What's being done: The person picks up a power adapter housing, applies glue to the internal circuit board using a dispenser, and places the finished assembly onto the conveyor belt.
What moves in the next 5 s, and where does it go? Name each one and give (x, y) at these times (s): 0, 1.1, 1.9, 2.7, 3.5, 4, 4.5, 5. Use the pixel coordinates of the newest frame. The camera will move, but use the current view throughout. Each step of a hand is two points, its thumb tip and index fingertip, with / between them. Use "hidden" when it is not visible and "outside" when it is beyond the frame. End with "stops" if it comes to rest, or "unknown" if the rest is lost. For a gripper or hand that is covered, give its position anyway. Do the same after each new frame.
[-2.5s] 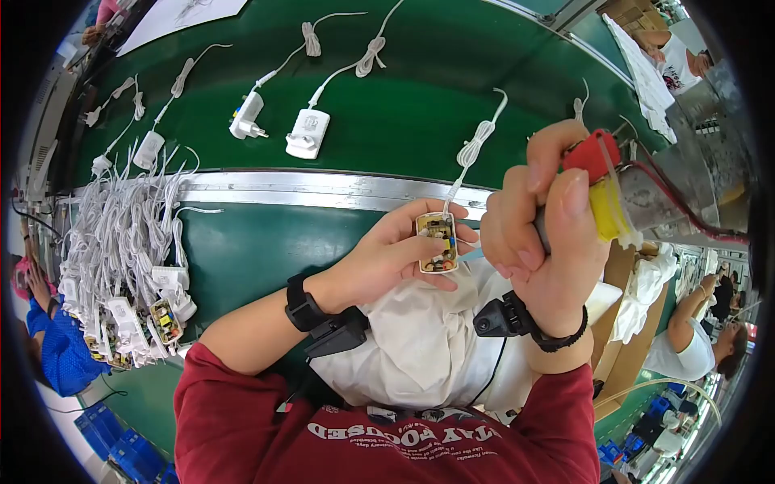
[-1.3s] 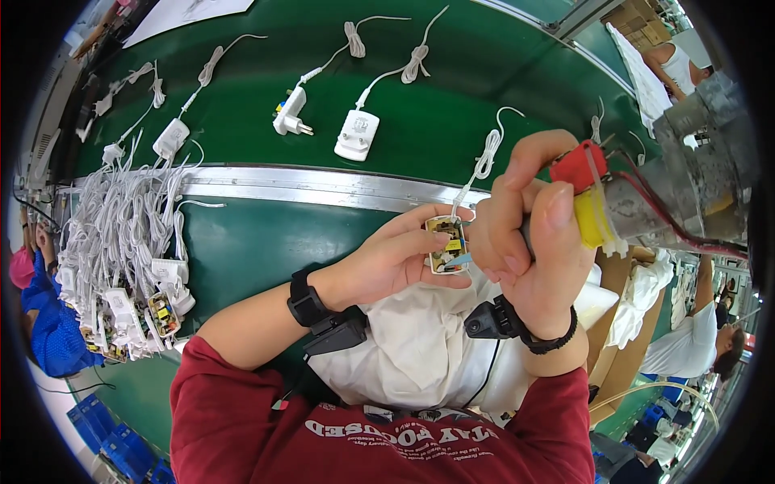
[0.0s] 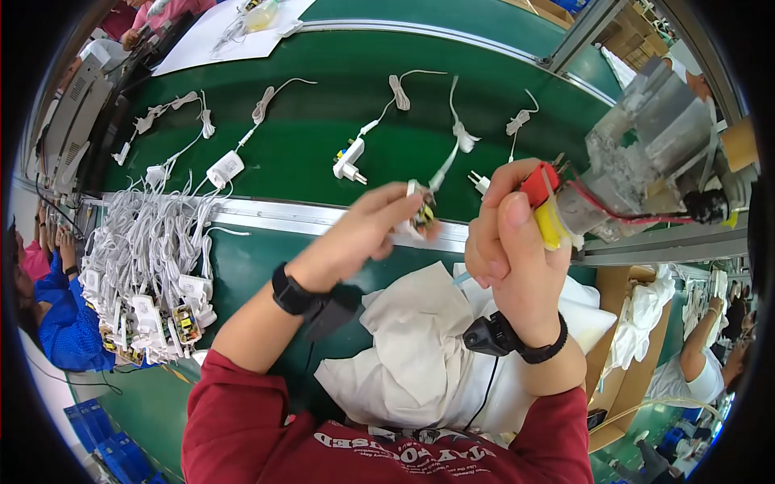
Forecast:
glue dispenser with red switch: (563, 208) (522, 193) (476, 185) (434, 162) (375, 147) (324, 146) (289, 164) (254, 179)
white corded power adapter: (420, 211) (410, 281) (383, 279) (360, 278) (341, 282) (330, 270) (316, 264) (315, 266)
left hand: (423, 213)/(423, 206) (421, 285)/(439, 260) (395, 281)/(417, 260) (370, 278)/(394, 256) (345, 295)/(374, 258) (334, 277)/(361, 246) (316, 262)/(343, 236) (301, 248)/(342, 236)
right hand: (514, 189)/(494, 198) (451, 180)/(451, 185) (396, 179)/(402, 183) (365, 146)/(367, 159) (314, 142)/(336, 157) (272, 152)/(300, 153) (247, 165)/(276, 174) (211, 181)/(254, 187)

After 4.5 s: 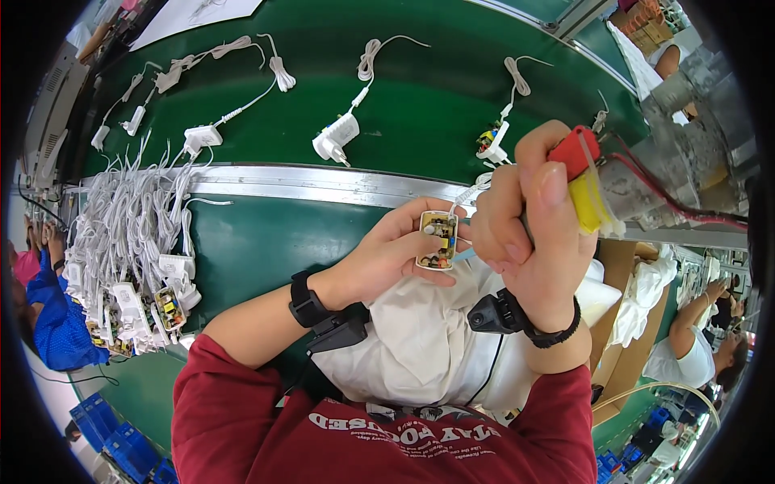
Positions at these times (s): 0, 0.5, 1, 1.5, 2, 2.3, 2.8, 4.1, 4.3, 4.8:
glue dispenser with red switch: (603, 191) (581, 197) (577, 169) (546, 135) (587, 129) (567, 127) (619, 129) (572, 158) (563, 156) (555, 177)
white corded power adapter: (436, 241) (446, 245) (433, 245) (528, 224) (642, 196) (699, 180) stops
white corded power adapter: (492, 143) (492, 143) hidden hidden hidden hidden (414, 206) (410, 233) (408, 234) (427, 242)
left hand: (438, 240)/(461, 212) (436, 228)/(467, 214) (430, 235)/(459, 218) (555, 42)/(568, 33) (578, 147)/(579, 114) (524, 138)/(509, 118) (435, 224)/(434, 201) (409, 236)/(427, 206) (407, 236)/(426, 209) (409, 229)/(445, 217)
right hand: (543, 168)/(521, 170) (521, 181)/(496, 179) (484, 156)/(478, 153) (431, 159)/(436, 162) (520, 120)/(501, 138) (486, 123)/(475, 139) (531, 86)/(516, 105) (474, 109)/(457, 145) (446, 125)/(452, 136) (469, 119)/(446, 166)

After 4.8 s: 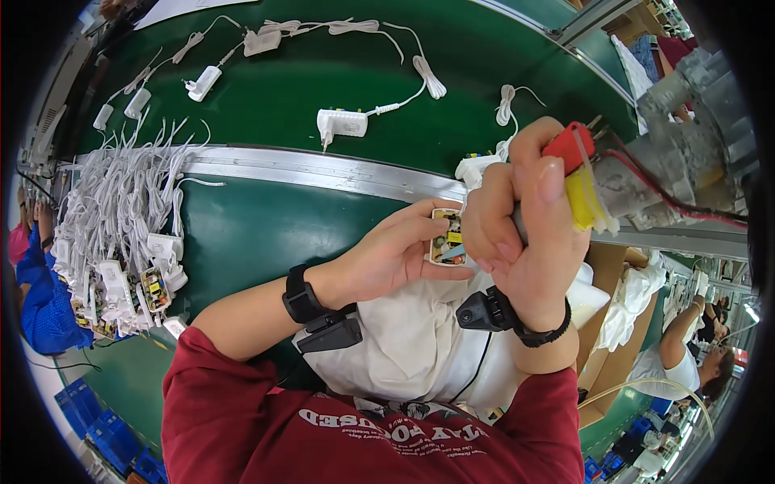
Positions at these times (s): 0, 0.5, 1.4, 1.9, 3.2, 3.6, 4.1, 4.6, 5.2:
glue dispenser with red switch: (599, 188) (607, 176) (563, 138) (580, 135) (576, 92) (495, 125) (467, 122) (357, 150) (263, 143)
white corded power adapter: (449, 236) (466, 223) (676, 192) stops
white corded power adapter: (477, 169) hidden hidden (378, 222) (370, 247) (350, 233) (348, 237) (341, 238) (588, 107)
white corded power adapter: (341, 125) (341, 125) (341, 125) (341, 125) (341, 125) (341, 125) (341, 125) (341, 125) (404, 123)
left hand: (442, 222)/(470, 214) (464, 218)/(477, 202) (481, 161)/(485, 123) (397, 193)/(407, 177) (377, 256)/(404, 222) (351, 233)/(381, 201) (338, 227)/(375, 202) (328, 223)/(371, 204) (604, 112)/(615, 97)
right hand: (561, 144)/(516, 170) (532, 137)/(496, 135) (502, 152)/(483, 126) (508, 111)/(493, 109) (460, 13)/(437, 79) (320, 102)/(366, 128) (261, 103)/(325, 115) (214, 147)/(264, 144) (102, 228)/(145, 185)

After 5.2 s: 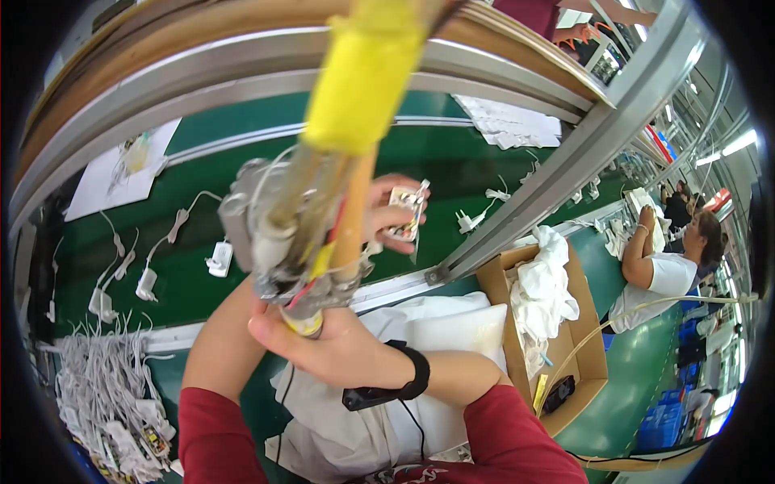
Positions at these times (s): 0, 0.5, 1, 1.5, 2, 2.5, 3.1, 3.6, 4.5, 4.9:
glue dispenser with red switch: (303, 290) (294, 272) (290, 269) (282, 259) (262, 251) (245, 239) (258, 233) (247, 232) (237, 248) (261, 226)
white corded power adapter: (406, 213) (422, 235) (422, 235) (422, 235) (422, 235) (422, 235) (422, 235) hidden hidden hidden
white corded power adapter: (346, 261) (367, 250) (224, 248) (251, 248) (292, 248) (360, 248) (360, 248) hidden hidden hidden
left hand: (411, 212)/(420, 194) (366, 261)/(363, 231) (272, 281)/(266, 253) (299, 211)/(289, 192) (294, 218)/(282, 202) (296, 205)/(260, 173) (312, 228)/(297, 203) (207, 202)/(219, 197) (61, 373)/(49, 355) unknown
right hand: (256, 325)/(258, 315) (258, 304)/(252, 288) (240, 306)/(242, 305) (248, 287)/(232, 260) (226, 290)/(222, 277) (211, 278)/(208, 254) (217, 265)/(216, 251) (206, 276)/(209, 280) (196, 292)/(212, 299) (208, 267)/(221, 274)

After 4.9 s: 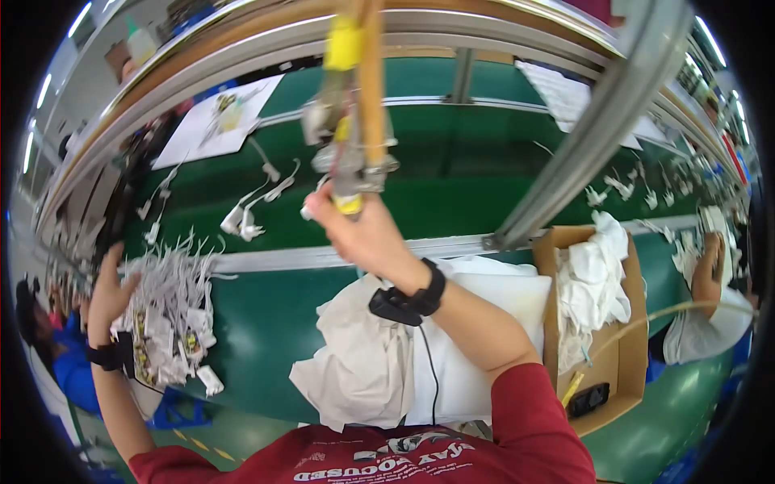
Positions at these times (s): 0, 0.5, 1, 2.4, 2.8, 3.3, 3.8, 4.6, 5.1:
glue dispenser with red switch: (349, 179) (342, 184) (371, 170) (355, 167) (333, 171) (295, 185) (276, 189) (259, 199) (258, 193)
white corded power adapter: (309, 211) (328, 230) (342, 245) (360, 287) (351, 288) (328, 272) (321, 272) (310, 273) hidden
left hand: (131, 279)/(118, 243) (334, 214)/(334, 197) (351, 251)/(356, 242) (355, 288)/(370, 263) (343, 289)/(359, 263) (323, 270)/(338, 249) (312, 267)/(330, 248) (298, 264)/(322, 251) (324, 224)/(330, 202)
right hand: (312, 200)/(319, 207) (309, 208)/(318, 207) (335, 184)/(342, 175) (328, 174)/(336, 171) (311, 177)/(320, 175) (278, 186)/(296, 187) (263, 188)/(282, 192) (241, 207)/(261, 202) (232, 203)/(243, 192)

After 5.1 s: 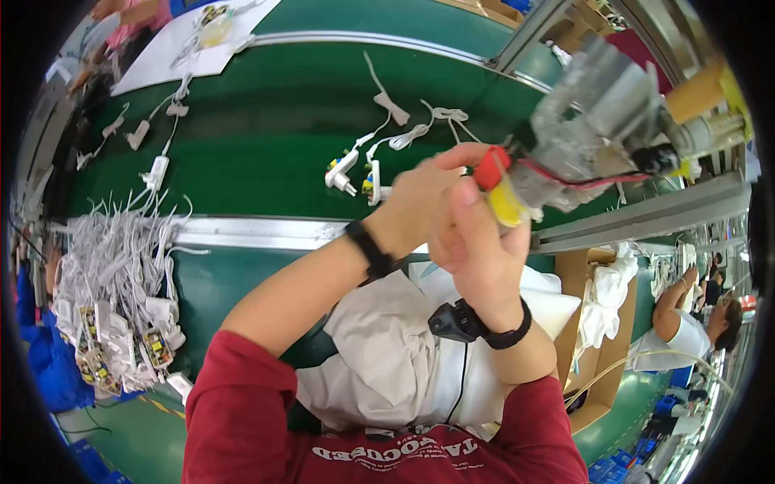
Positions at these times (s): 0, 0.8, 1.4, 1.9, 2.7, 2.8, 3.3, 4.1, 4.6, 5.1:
glue dispenser with red switch: (521, 188) (498, 176) (548, 175) (537, 174) (470, 184) (466, 182) (417, 183) (394, 162) (340, 148) (333, 143)
white corded power adapter: (375, 183) (410, 244) (428, 275) (403, 280) (346, 256) (341, 257) (317, 254) hidden hidden hidden
white corded power adapter: (341, 171) (341, 171) (341, 171) (341, 171) (341, 171) (341, 171) (341, 171) (341, 171) (304, 209) (273, 244)
left hand: (484, 218)/(483, 191) (402, 181)/(398, 157) (418, 279)/(428, 256) (413, 295)/(428, 264) (370, 264)/(390, 239) (368, 265)/(388, 240) (349, 254)/(377, 237) (368, 227)/(391, 199) (324, 143)/(332, 120) (280, 232)/(290, 226)
right hand: (459, 180)/(443, 160) (446, 183)/(444, 164) (488, 160)/(481, 163) (486, 155)/(467, 163) (413, 165)/(400, 173) (406, 163)/(394, 172) (357, 174)/(355, 176) (298, 175)/(306, 156) (269, 171)/(278, 148) (265, 163)/(276, 140)

